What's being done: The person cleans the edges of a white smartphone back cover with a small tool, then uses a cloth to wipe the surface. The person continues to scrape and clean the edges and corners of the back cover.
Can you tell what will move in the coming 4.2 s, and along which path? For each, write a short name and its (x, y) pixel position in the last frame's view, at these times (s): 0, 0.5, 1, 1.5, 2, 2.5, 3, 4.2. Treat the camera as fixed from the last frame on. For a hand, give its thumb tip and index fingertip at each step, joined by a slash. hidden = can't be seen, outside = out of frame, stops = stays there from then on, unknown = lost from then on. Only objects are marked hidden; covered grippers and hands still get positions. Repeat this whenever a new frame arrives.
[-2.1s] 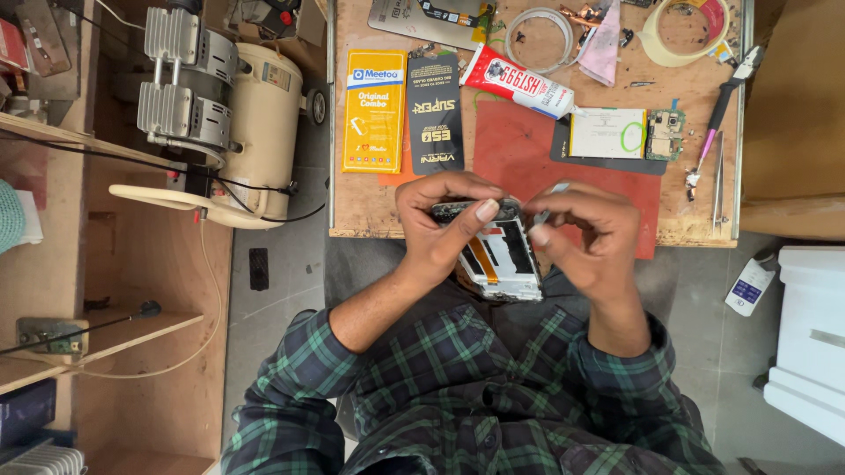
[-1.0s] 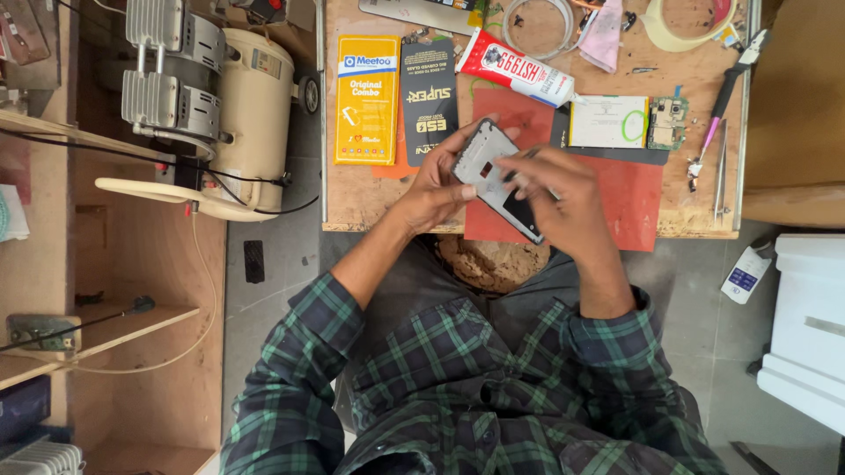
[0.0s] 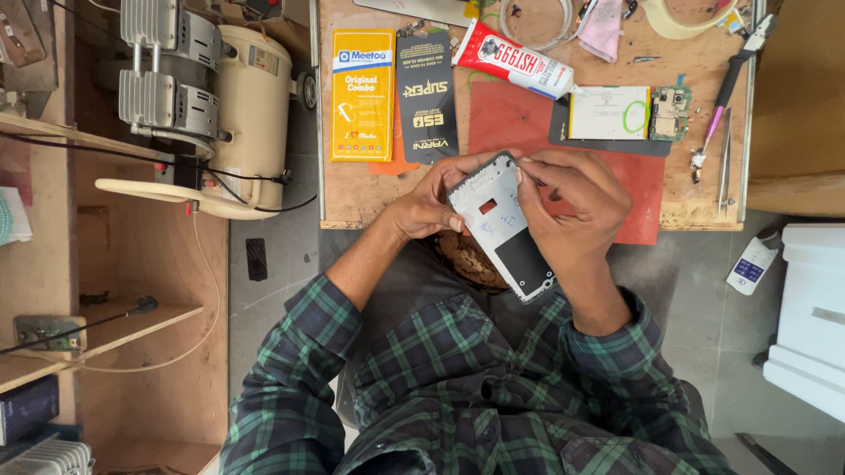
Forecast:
small metal scraper blade: (519, 162) hidden hidden hidden (526, 169) (522, 173) (516, 179) (473, 212)
left hand: (460, 232)/(513, 157) (465, 239)/(514, 169) (474, 240)/(522, 167) (470, 236)/(516, 162) (468, 241)/(521, 166) (468, 241)/(520, 167) (469, 243)/(523, 167) (472, 249)/(523, 172)
right hand: (521, 172)/(524, 161) (511, 186)/(518, 180) (523, 172)/(531, 167) (502, 191)/(510, 189) (531, 171)/(541, 164) (522, 178)/(535, 170) (519, 181)/(532, 173) (482, 214)/(486, 207)

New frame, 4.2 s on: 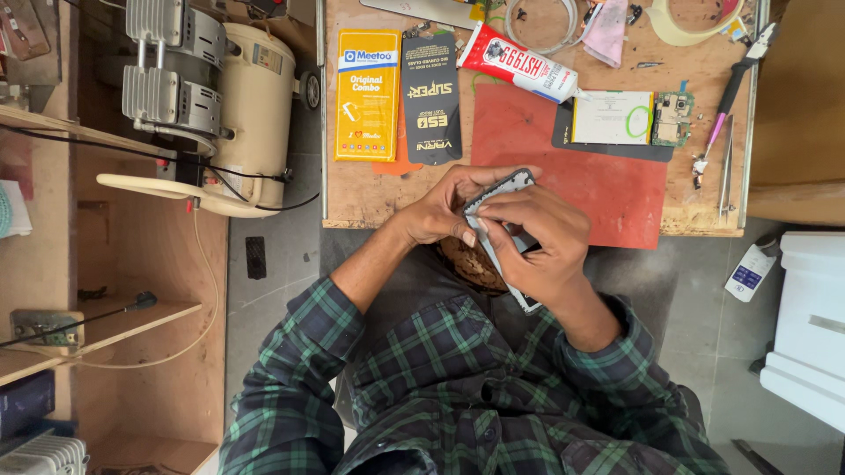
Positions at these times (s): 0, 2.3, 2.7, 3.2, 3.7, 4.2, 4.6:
white smartphone back cover with black patch: (507, 235) (508, 150) (509, 153) (506, 154) (513, 154) (519, 212) (517, 199)
small metal scraper blade: (477, 214) (555, 153) (556, 153) (553, 153) (559, 152) (577, 183) (569, 146)
right hand: (486, 215)/(489, 208) (537, 159)/(539, 154) (536, 160)/(538, 154) (535, 160)/(538, 155) (545, 159)/(544, 150) (555, 203)/(553, 188) (559, 159)/(562, 126)

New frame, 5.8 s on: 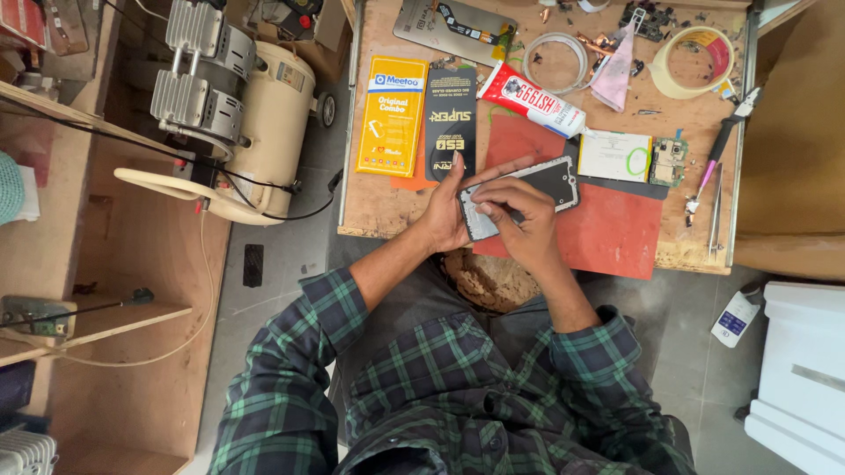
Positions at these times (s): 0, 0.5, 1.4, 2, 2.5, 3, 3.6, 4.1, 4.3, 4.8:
small metal scraper blade: (477, 202) (499, 180) (479, 196) (474, 204) (483, 192) stops
right hand: (483, 203)/(479, 197) (503, 192)/(502, 183) (484, 198)/(486, 187) (477, 208)/(476, 197) (487, 195)/(491, 186) (486, 195)/(488, 186) stops

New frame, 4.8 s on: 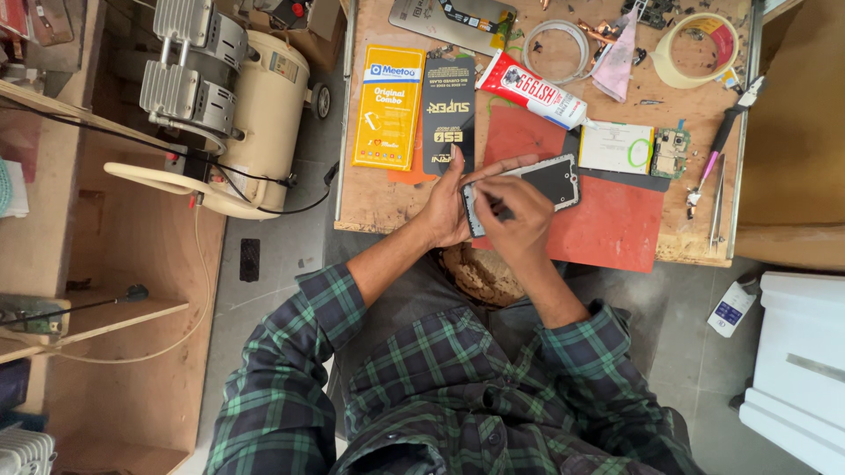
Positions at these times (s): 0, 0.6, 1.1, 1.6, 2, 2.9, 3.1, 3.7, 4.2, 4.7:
small metal scraper blade: (478, 190) (490, 180) (486, 181) (472, 195) (494, 180) (495, 179) (522, 170) (543, 162) (585, 163) (588, 164)
left hand: (449, 142)/(528, 161) (447, 142)/(529, 157) (448, 143)/(527, 158) (449, 141)/(529, 161) (449, 145)/(529, 160) (453, 146)/(529, 159) (459, 151)/(527, 159) (486, 224)/(527, 159) stops
right hand: (480, 192)/(484, 182) (491, 182)/(497, 172) (487, 185)/(492, 175) (475, 197)/(475, 186) (494, 182)/(498, 172) (494, 183)/(501, 174) (518, 173)/(524, 165) (540, 164)/(545, 158) (572, 148)/(577, 146) (579, 150)/(584, 150)

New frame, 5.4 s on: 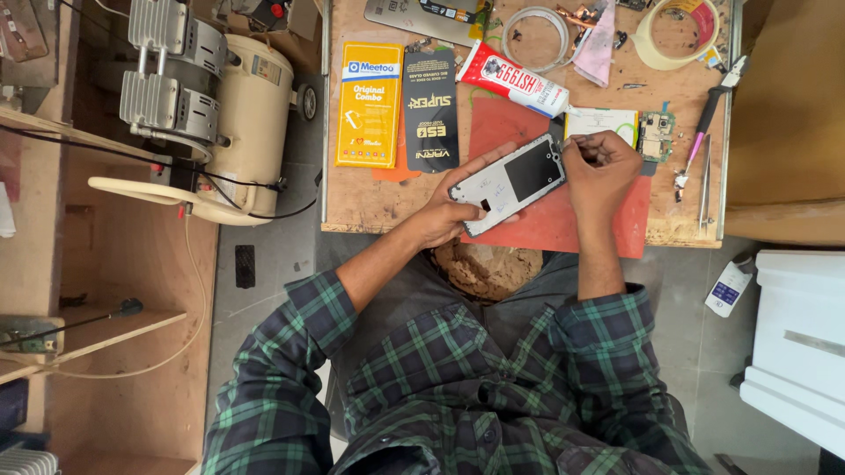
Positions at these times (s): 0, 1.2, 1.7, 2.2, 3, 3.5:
white smartphone back cover with black patch: (508, 185) (511, 193) (521, 197) (522, 181) (514, 180) (514, 180)
small metal scraper blade: (570, 141) (578, 160) (599, 189) stops
left hand: (480, 219)/(512, 149) (485, 224)/(522, 154) (483, 221)/(528, 162) (487, 191)/(494, 151) (403, 360)/(371, 305) (401, 346)/(366, 297)
right hand: (571, 138)/(575, 144) (606, 135)/(614, 133) (614, 192)/(610, 183) (574, 387)/(595, 341) (582, 400)/(537, 369) (570, 370)/(603, 329)

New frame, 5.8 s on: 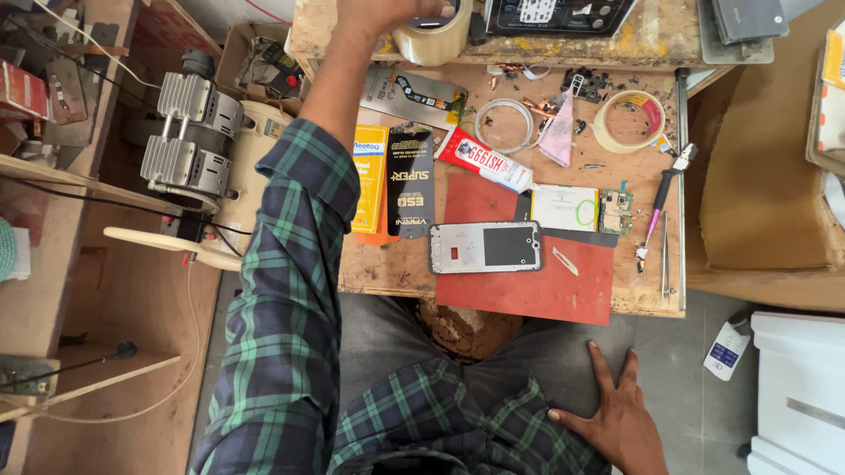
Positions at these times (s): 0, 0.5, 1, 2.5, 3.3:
right hand: (549, 416)/(592, 341) (549, 415)/(593, 340) (551, 415)/(594, 349) (556, 471)/(609, 461) (565, 460)/(605, 438)

